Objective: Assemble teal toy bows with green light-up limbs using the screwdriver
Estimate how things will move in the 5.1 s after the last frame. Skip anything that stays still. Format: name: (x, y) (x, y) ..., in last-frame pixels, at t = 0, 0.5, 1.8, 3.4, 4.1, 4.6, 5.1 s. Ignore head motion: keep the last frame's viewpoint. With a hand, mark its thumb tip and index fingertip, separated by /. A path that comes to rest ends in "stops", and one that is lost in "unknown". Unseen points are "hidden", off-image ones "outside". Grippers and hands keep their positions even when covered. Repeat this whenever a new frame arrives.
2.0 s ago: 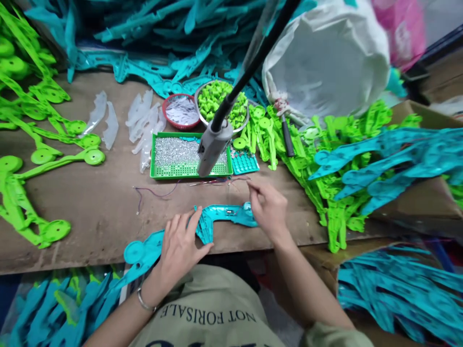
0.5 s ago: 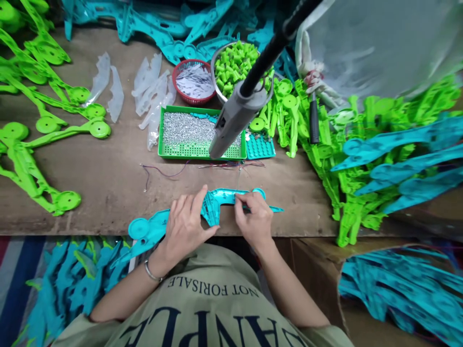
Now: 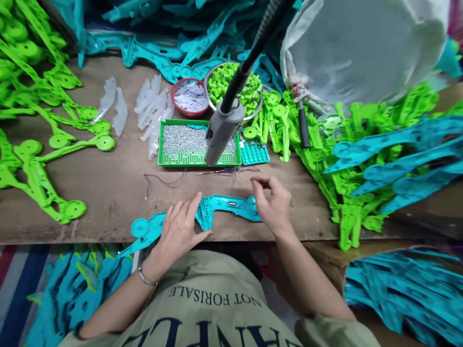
thin red and blue LED wire: (199, 173) (205, 176) (204, 189) (237, 242) (228, 241) (210, 210) (221, 275)
left hand: (205, 227)/(202, 193) (228, 209)/(227, 203) (236, 213)/(217, 207) (167, 210)/(178, 198) (208, 254)/(216, 228) (208, 223)/(207, 209) (205, 227)/(205, 219)
right hand: (251, 184)/(247, 181) (241, 188)/(241, 184) (235, 221)/(246, 213) (337, 268)/(335, 268) (239, 216)/(228, 204) (212, 242)/(200, 236) (251, 260)/(235, 215)

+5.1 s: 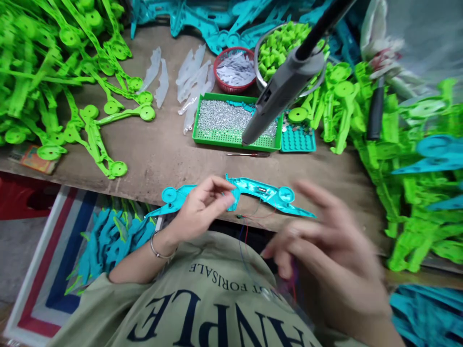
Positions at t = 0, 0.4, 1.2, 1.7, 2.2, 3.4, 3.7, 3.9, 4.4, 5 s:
teal toy bow body half: (231, 191) (231, 191) (229, 192) (230, 191) (232, 188) (239, 194) stops
thin red and blue LED wire: (245, 246) (242, 208) (248, 209) (243, 200) (247, 210) (253, 196) (253, 196) (252, 196) (251, 195) (245, 199)
left hand: (236, 198)/(235, 192) (231, 208)/(241, 209) (219, 196)/(227, 178) (218, 196)/(226, 178) (215, 191)/(224, 181) (234, 195)/(233, 196) (236, 194)/(234, 197) (235, 193)/(236, 196) (234, 193)/(234, 195) (235, 206)/(233, 216)
right hand: (285, 237)/(271, 192) (243, 214)/(239, 204) (255, 192)/(252, 199) (248, 189)/(246, 192) (244, 192)/(244, 196) (262, 194)/(251, 194) (263, 194)/(252, 193) (263, 194)/(252, 194) (262, 197)/(250, 195) (253, 194)/(247, 197)

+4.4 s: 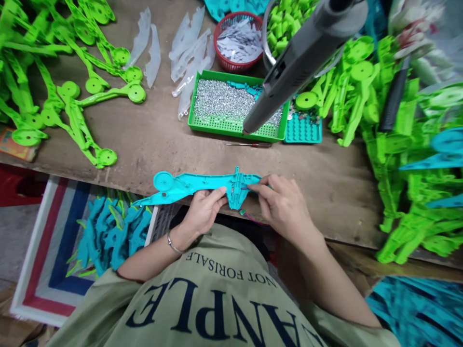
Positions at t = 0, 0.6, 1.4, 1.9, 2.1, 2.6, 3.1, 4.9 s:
teal toy bow body half: (237, 187) (237, 190) (236, 191) (234, 190) (235, 189) (239, 184) (242, 182) (271, 187)
thin red and blue LED wire: (249, 189) (242, 192) (237, 191) (232, 190) (232, 189) (234, 184) (236, 182) (231, 181)
left hand: (232, 187)/(231, 189) (231, 200)/(229, 210) (224, 187)/(222, 189) (211, 185)/(212, 187) (212, 186)/(212, 190) (217, 184)/(218, 187) (216, 180)/(218, 183) (166, 166)/(163, 164)
right hand: (261, 191)/(248, 188) (251, 187)/(244, 190) (250, 195)/(243, 189) (248, 194)/(248, 180) (243, 194)/(239, 178) (246, 190)/(242, 174) (249, 182)/(245, 172) (249, 213)/(258, 211)

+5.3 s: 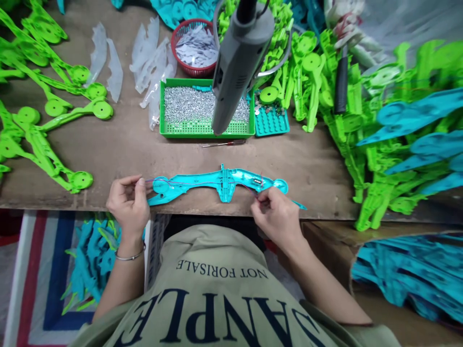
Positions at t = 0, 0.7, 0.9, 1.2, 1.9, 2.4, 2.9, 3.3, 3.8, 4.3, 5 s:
thin red and blue LED wire: (213, 184) (199, 183) (210, 184) (213, 185) (191, 172) (187, 167) (192, 169) (197, 173) (182, 181) (221, 184) (220, 189)
green bow limb with round hub: (59, 166) (59, 166) (59, 166) (59, 166) (59, 166) (59, 166) (59, 166) (59, 166) (59, 166) (64, 176) (108, 174)
left hand: (142, 179)/(138, 178) (119, 179)/(114, 180) (140, 179)/(135, 181) (151, 179)/(149, 181) (181, 187)/(180, 184) (176, 181)/(174, 179) (181, 180)/(181, 178) (186, 183)/(185, 181) (183, 183)/(178, 182) (68, 171)/(55, 167) (94, 156)/(71, 152)
right hand: (258, 201)/(259, 203) (249, 181)/(255, 167) (266, 184)/(271, 166) (258, 189)/(267, 173) (194, 173)/(197, 177) (204, 172)/(206, 173) (207, 172)/(206, 177) (208, 168)/(206, 171) (181, 186)/(164, 179) (204, 173)/(196, 167) (203, 175)/(206, 172)

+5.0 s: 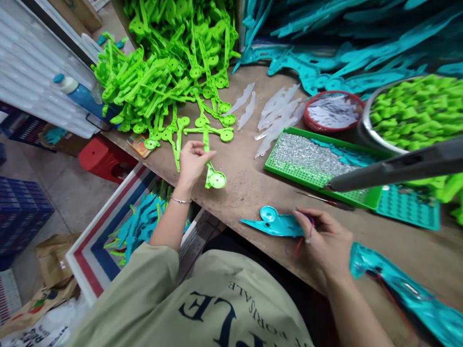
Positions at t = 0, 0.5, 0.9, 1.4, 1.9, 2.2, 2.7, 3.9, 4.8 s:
thin red and blue LED wire: (307, 234) (298, 232) (302, 228) (299, 226) (312, 240) (294, 220) (279, 209) (272, 212) (271, 214)
green bow limb with round hub: (210, 168) (256, 193) (260, 197) (261, 199) (265, 203) (262, 203) (259, 202) stops
left hand: (213, 153)/(202, 145) (263, 182)/(245, 172) (264, 189)/(248, 164) (268, 199)/(258, 178) (274, 249)/(277, 204) (269, 214)/(268, 214) (261, 209)/(260, 212) (257, 199)/(251, 191) (265, 207)/(253, 198)
right hand: (294, 211)/(294, 209) (295, 209)/(291, 209) (297, 211)/(290, 210) (299, 212)/(291, 210) (305, 211)/(301, 209) (275, 207)/(270, 212) (262, 207)/(266, 213) (261, 203)/(263, 210) (264, 207)/(260, 209)

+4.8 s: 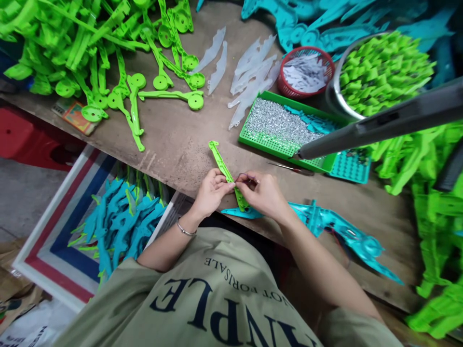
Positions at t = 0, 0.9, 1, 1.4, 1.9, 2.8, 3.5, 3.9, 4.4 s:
thin red and blue LED wire: (245, 190) (274, 204) (276, 204) (283, 207) (238, 192) (236, 188) stops
left hand: (239, 185)/(227, 175) (238, 185)/(227, 176) (238, 185)/(227, 177) (232, 186)/(228, 175) (229, 176)/(223, 168) (233, 173)/(222, 167) (232, 173)/(222, 168) stops
right hand: (238, 184)/(234, 186) (234, 196)/(227, 185) (232, 197)/(229, 185) (220, 182)/(210, 175) (228, 170)/(224, 172) (228, 168)/(220, 163) (223, 163)/(216, 160) (226, 166)/(214, 162) (222, 164)/(214, 158)

